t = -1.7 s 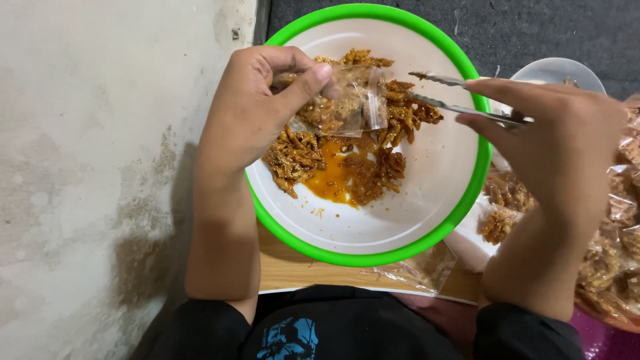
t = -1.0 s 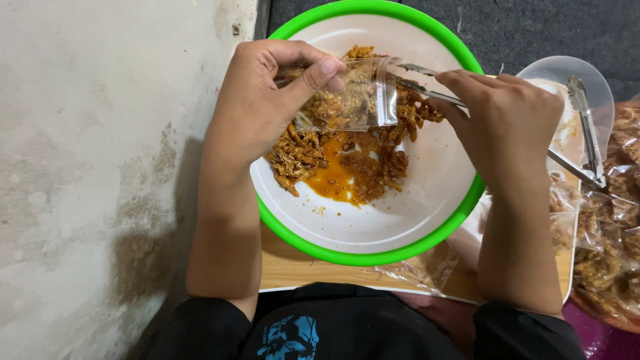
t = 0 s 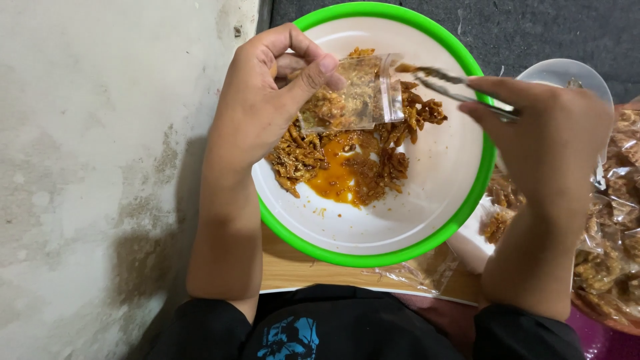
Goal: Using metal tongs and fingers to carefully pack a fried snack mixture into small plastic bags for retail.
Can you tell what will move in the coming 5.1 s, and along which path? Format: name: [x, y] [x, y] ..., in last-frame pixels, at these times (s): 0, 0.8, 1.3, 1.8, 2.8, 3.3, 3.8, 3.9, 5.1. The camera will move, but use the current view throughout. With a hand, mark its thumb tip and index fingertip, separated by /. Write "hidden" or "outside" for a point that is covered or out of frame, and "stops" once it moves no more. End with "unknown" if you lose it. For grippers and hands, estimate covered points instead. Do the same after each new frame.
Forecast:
metal tongs: [480, 96] [485, 113] [446, 113] [446, 115] [450, 84] [429, 75] [445, 81] [443, 81] [459, 74]
left hand: [339, 59]/[324, 68] [336, 58]/[322, 72] [343, 62]/[328, 80] [359, 88]/[359, 69] [337, 70]/[341, 59] [339, 71]/[342, 57] [337, 65]/[340, 49] stops
right hand: [462, 102]/[476, 79] [474, 123]/[489, 92] [433, 130]/[442, 96] [428, 137]/[440, 102] [426, 89]/[435, 71] [433, 60]/[416, 65] [432, 82]/[437, 77] [433, 83]/[437, 76] [440, 71]/[447, 63]

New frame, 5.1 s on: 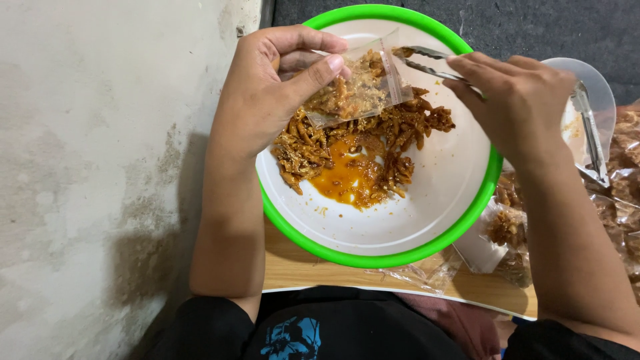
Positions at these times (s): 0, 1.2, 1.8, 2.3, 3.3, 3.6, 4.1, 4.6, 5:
small clear plastic snack bag: [360, 85] [361, 97] [367, 104] [361, 100] [360, 91] [368, 101] [384, 143] [385, 144] [391, 146]
metal tongs: [462, 74] [448, 106] [455, 114] [460, 117] [454, 104] [455, 97] stops
left hand: [343, 61]/[345, 50] [354, 59]/[338, 69] [361, 85]/[357, 69] [360, 74]/[360, 75] [345, 64]/[332, 76] [355, 82]/[374, 68] [378, 135]/[397, 105] [379, 132]/[400, 124] [388, 135]/[393, 141]
right hand: [444, 71]/[450, 63] [431, 120]/[452, 84] [427, 122]/[443, 96] [442, 134]/[458, 107] [424, 145]/[426, 93] [454, 66]/[463, 75] [388, 106]/[400, 100] [421, 99]/[411, 113] [435, 92]/[436, 108]

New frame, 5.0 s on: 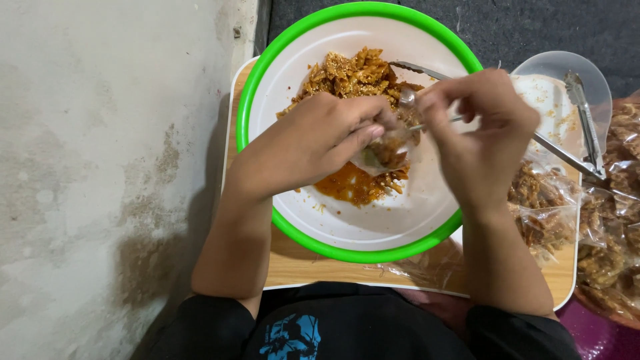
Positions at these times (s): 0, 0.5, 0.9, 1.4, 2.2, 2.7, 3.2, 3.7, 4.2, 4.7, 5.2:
small clear plastic snack bag: [386, 142] [373, 101] [374, 90] [391, 115] [388, 107] [394, 104] [393, 102] [399, 91] [404, 77] [415, 87] [407, 102]
left hand: [382, 130]/[388, 136] [360, 92]/[362, 99] [361, 88]/[346, 98] [375, 104]/[381, 61] [373, 102]/[359, 94] [377, 97]/[355, 96] [374, 95]/[352, 97] [380, 85]/[354, 92] [379, 87]/[364, 98] [386, 115]/[362, 124] [386, 107]/[382, 37]
right hand: [428, 87]/[430, 103] [582, 42]/[571, 43] [382, 126]/[406, 102] [404, 124]/[376, 92] [439, 109]/[398, 91] [418, 91]/[417, 93] [423, 91]/[417, 88] [430, 87]/[433, 100] [455, 86]/[457, 107] [459, 102]/[470, 127] [444, 111]/[453, 138]

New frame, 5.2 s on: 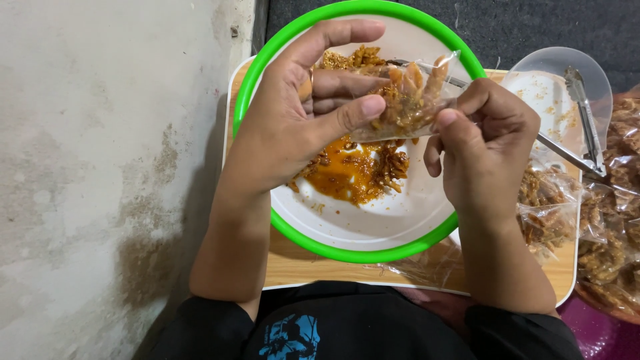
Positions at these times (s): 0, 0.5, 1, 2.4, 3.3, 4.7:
small clear plastic snack bag: [404, 99] [401, 97] [397, 104] [380, 93] [388, 115] hidden
left hand: [383, 104]/[379, 34] [365, 84]/[369, 12] [386, 115]/[366, 15] [366, 104]/[352, 23] [386, 108]/[370, 52] [360, 100]/[350, 102]
right hand: [442, 108]/[451, 135] [444, 103]/[453, 122] [443, 100]/[446, 106] [422, 105]/[439, 59] [406, 116]/[413, 106] unknown

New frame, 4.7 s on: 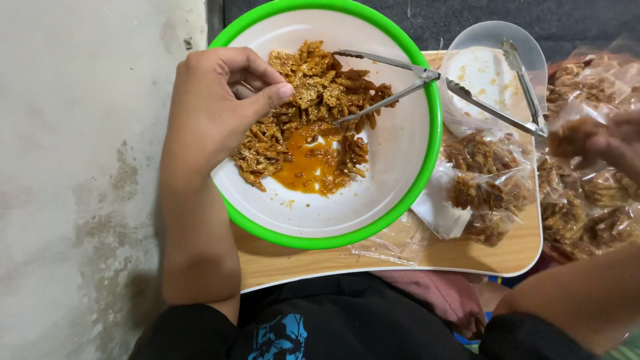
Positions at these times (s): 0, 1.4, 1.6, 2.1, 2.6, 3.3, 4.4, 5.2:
small clear plastic snack bag: hidden hidden hidden hidden [462, 174] [312, 72] [319, 96] [322, 109]
left hand: [297, 89]/[287, 92] [300, 96]/[295, 97] [301, 97]/[295, 99] [301, 98]/[296, 98] [312, 106]/[311, 113] [306, 95]/[312, 118] [311, 107]/[301, 118] [320, 124]/[314, 93]

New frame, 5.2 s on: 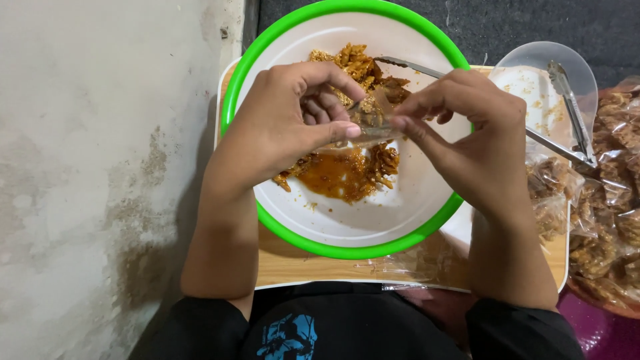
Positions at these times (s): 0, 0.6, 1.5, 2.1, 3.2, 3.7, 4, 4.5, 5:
metal tongs: [425, 78] [425, 78] [425, 78] [428, 95] [371, 138] [379, 148] [377, 152] [375, 152] [437, 127]
small clear plastic snack bag: [368, 122] [375, 123] [370, 108] [339, 87] stops
left hand: [364, 136]/[362, 105] [378, 135]/[370, 108] [360, 101]/[353, 98] [316, 70]/[313, 78] [317, 66]/[314, 75] [321, 69]/[319, 81] [319, 70]/[318, 81] [322, 74]/[320, 77] [323, 78]/[323, 76]
right hand: [388, 116]/[400, 117] [378, 143]/[355, 131] [417, 108]/[411, 99] [407, 129]/[421, 65] [386, 144]/[364, 132] [392, 144]/[386, 149] [377, 153]/[378, 152] [387, 152]/[377, 151] [442, 131]/[428, 127]

